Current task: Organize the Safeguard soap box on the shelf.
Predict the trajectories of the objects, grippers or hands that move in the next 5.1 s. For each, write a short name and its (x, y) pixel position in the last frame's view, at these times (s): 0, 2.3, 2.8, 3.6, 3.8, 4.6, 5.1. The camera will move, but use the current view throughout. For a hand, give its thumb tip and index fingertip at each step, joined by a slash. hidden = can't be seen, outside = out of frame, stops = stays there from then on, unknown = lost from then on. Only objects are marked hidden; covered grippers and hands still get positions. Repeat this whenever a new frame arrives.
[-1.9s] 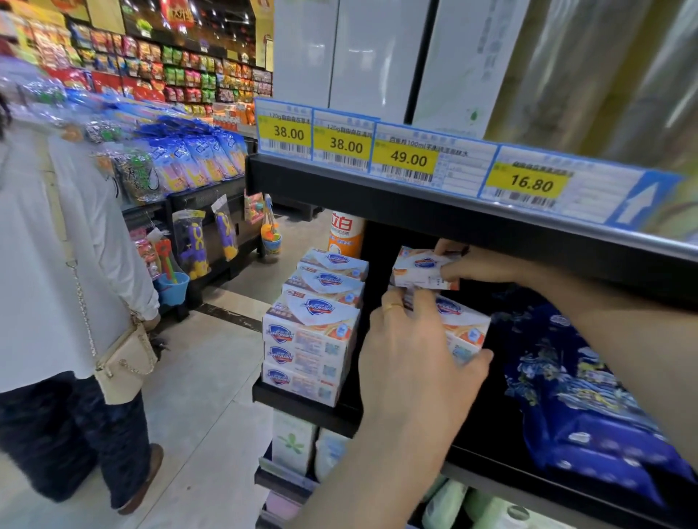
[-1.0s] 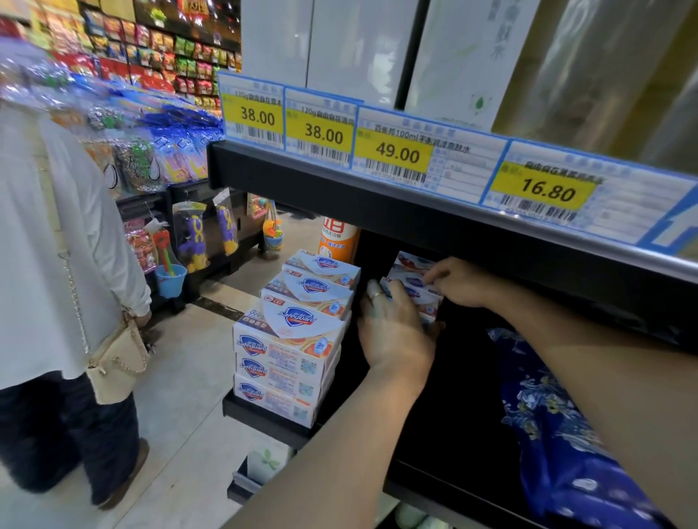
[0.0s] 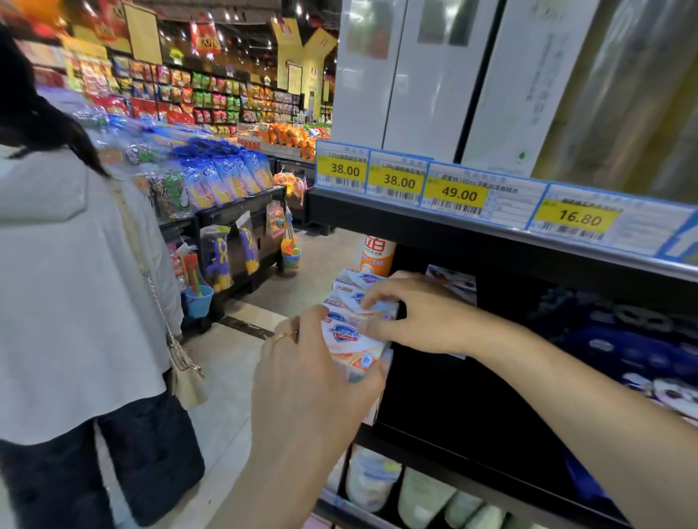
white Safeguard soap box: (349, 341) (452, 343) (441, 363) stops
white Safeguard soap box: (360, 302) (444, 272) (458, 270) hidden hidden hidden hidden
white Safeguard soap box: hidden (359, 322) (373, 324) (413, 310) (451, 329) (463, 331) (459, 330)
white Safeguard soap box: (360, 280) (360, 280) (365, 286) (453, 279) (462, 275) (450, 281) (450, 281)
left hand: (388, 363)/(335, 309) (479, 363)/(434, 317) (392, 332)/(349, 304) (435, 322)/(384, 293) (472, 331)/(421, 294) (484, 343)/(435, 314) (487, 342)/(427, 298)
right hand: (356, 324)/(363, 307) (451, 262)/(452, 269) (364, 301)/(375, 284) (460, 291)/(453, 282) (473, 286)/(467, 284) (466, 288)/(464, 287) (469, 283)/(469, 282)

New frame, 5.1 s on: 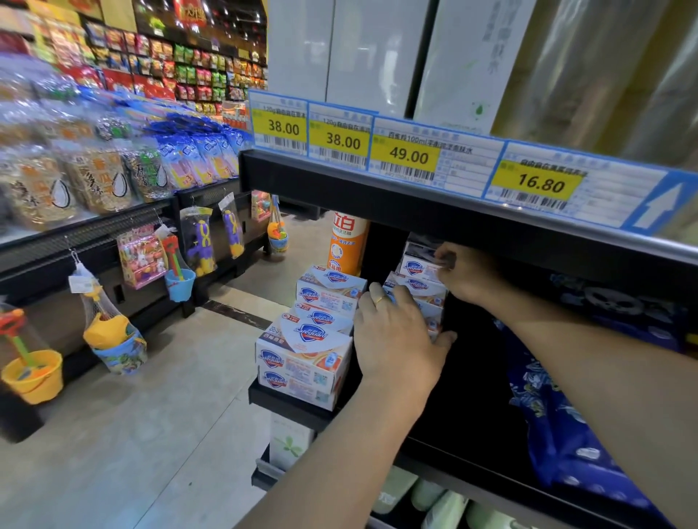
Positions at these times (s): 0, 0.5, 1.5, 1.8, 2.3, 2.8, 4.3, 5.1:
white Safeguard soap box: (428, 314) (402, 332) (402, 332) (402, 332) (402, 332) (402, 332) hidden hidden
white Safeguard soap box: (304, 347) (331, 347) (411, 317) (427, 305) (434, 299) (409, 311) stops
white Safeguard soap box: (330, 288) (325, 286) (424, 277) (427, 280) (432, 276) (419, 289) stops
white Safeguard soap box: (297, 387) (297, 387) (297, 387) (297, 387) (297, 387) hidden (268, 351) (407, 346)
white Safeguard soap box: (321, 319) (321, 319) (321, 319) (321, 319) (321, 319) hidden (348, 361) (371, 374)
left hand: (454, 326)/(396, 280) (359, 354)/(305, 302) (445, 335)/(393, 287) (454, 311)/(402, 276) (467, 304)/(403, 274) (398, 343)/(333, 278) (282, 378)/(238, 304) (446, 361)/(352, 276)
right hand: (442, 265)/(443, 265) (338, 305)/(355, 286) (436, 284)/(439, 272) (431, 288)/(439, 279) (438, 278)/(430, 280) (400, 272)/(394, 268) (363, 392)/(352, 340) (445, 426)/(462, 365)

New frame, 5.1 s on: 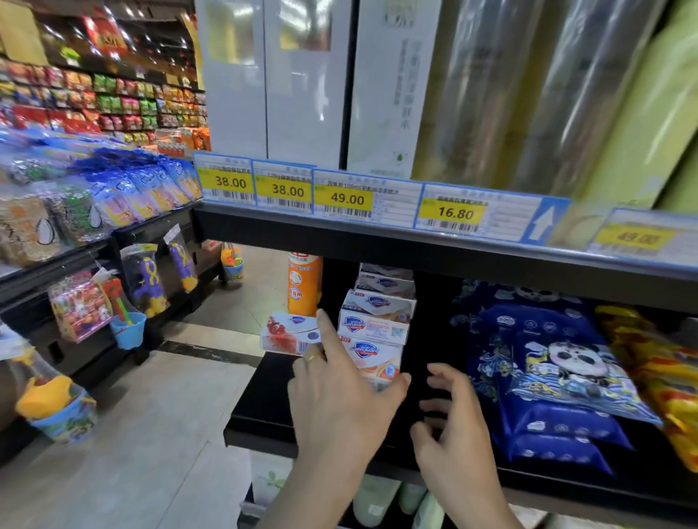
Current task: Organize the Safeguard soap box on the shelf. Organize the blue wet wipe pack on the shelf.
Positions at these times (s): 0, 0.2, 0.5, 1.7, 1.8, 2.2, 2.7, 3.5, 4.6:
white Safeguard soap box: (373, 359) (379, 355) (358, 373) stops
red pomegranate Safeguard soap box: (290, 334) (290, 334) (290, 334) (323, 326) (365, 339) (369, 342) (386, 347) stops
blue panda wet wipe pack: (534, 303) (534, 303) (534, 303) (534, 303) (534, 303) (534, 303) (534, 303) (543, 303) (582, 506)
left hand: (408, 368)/(312, 303) (422, 366)/(318, 306) (370, 390)/(294, 326) (297, 423)/(280, 373) (296, 420)/(279, 370) (296, 428)/(280, 385) (449, 468)/(444, 426) (459, 472)/(452, 435) (555, 500)/(519, 445)
right hand: (417, 428)/(423, 369) (413, 436)/(415, 371) (410, 402)/(407, 360) (330, 352)/(328, 310) (371, 365)/(368, 324) (385, 362)/(378, 321) (635, 400)/(647, 360) (552, 310)/(580, 314) outside/(695, 449)

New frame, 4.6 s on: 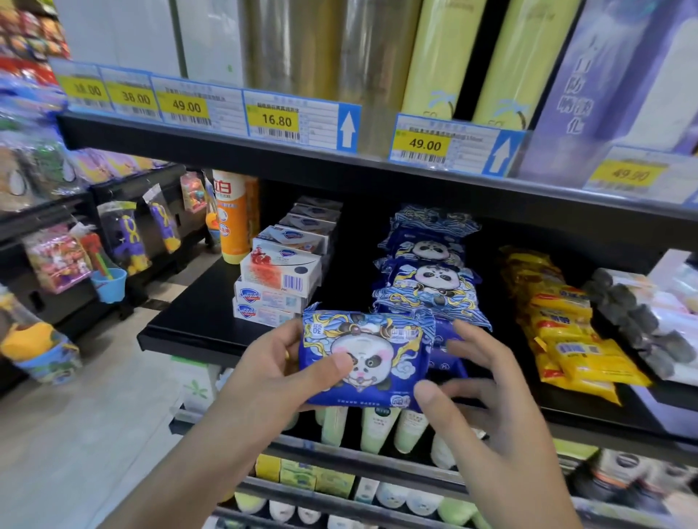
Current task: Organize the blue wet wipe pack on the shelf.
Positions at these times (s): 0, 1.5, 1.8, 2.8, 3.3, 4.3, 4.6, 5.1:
blue panda wet wipe pack: (364, 360) (363, 377) (360, 399) (354, 370) (352, 377) (323, 373) (298, 372) (209, 346)
right hand: (418, 392)/(458, 318) (391, 404)/(388, 342) (380, 431)/(382, 357) (404, 338)/(366, 356) (385, 373)/(370, 363) (324, 435)/(381, 313) (315, 379)/(332, 329) (258, 341)/(275, 311)

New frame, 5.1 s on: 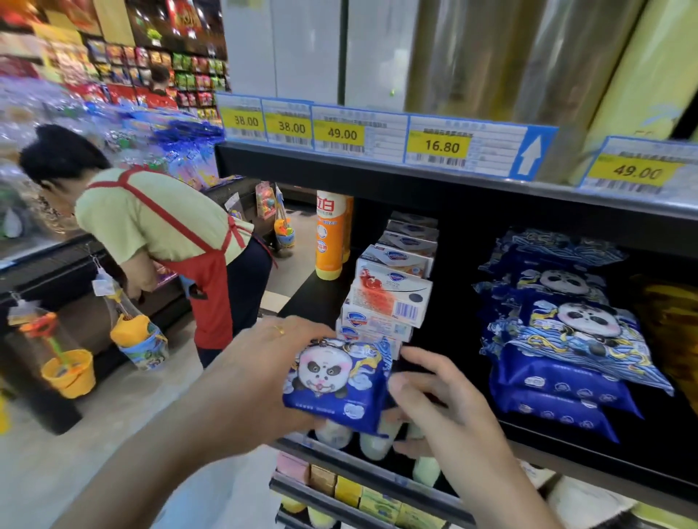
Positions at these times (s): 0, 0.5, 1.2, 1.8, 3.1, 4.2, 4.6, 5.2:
blue panda wet wipe pack: (338, 380) (304, 289) (327, 283) stops
blue panda wet wipe pack: (585, 335) (585, 335) (585, 335) (585, 335) (558, 390) (555, 393) (546, 404) (531, 418)
left hand: (335, 424)/(341, 331) (292, 319)/(298, 261) (317, 300)/(328, 260) (362, 388)/(372, 363) (581, 384)/(546, 365) (539, 431)/(522, 351) (477, 345)/(475, 360) (534, 408)/(509, 402)
right hand: (398, 385)/(403, 347) (400, 379)/(409, 353) (397, 368)/(409, 337) (497, 386)/(498, 372) (570, 442)/(578, 372) (610, 399)/(549, 380) (618, 441)/(573, 374) (561, 482)/(563, 374)

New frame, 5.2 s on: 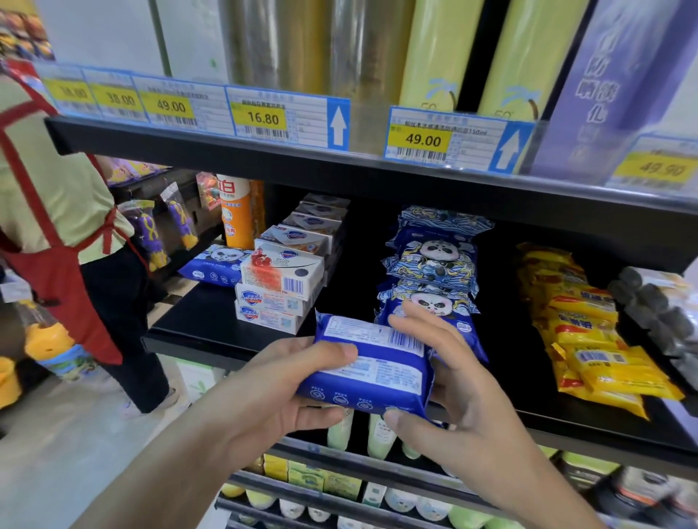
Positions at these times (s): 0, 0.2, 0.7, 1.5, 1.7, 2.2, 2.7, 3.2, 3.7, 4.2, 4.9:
blue panda wet wipe pack: (369, 368) (364, 357) (365, 350) (368, 355) (365, 360) (338, 368) (194, 307) (200, 250) (223, 246) (214, 242) (214, 242)
left hand: (366, 357)/(366, 358) (359, 359)/(354, 343) (349, 371)/(341, 323) (344, 380)/(342, 314) (334, 377)/(342, 302) (343, 422)/(345, 311) (197, 356)/(195, 272) (193, 276)/(194, 221) (216, 263)/(230, 215) (221, 294)/(229, 253) (354, 378)/(356, 350)
right hand: (385, 418)/(392, 325) (401, 405)/(428, 297) (458, 333)/(432, 325) (401, 365)/(392, 341) (396, 386)/(392, 335) (360, 413)/(361, 319) (306, 393)/(299, 345) (291, 400)/(292, 350) (296, 436)/(299, 372) (306, 389)/(298, 354) (430, 350)/(433, 304)

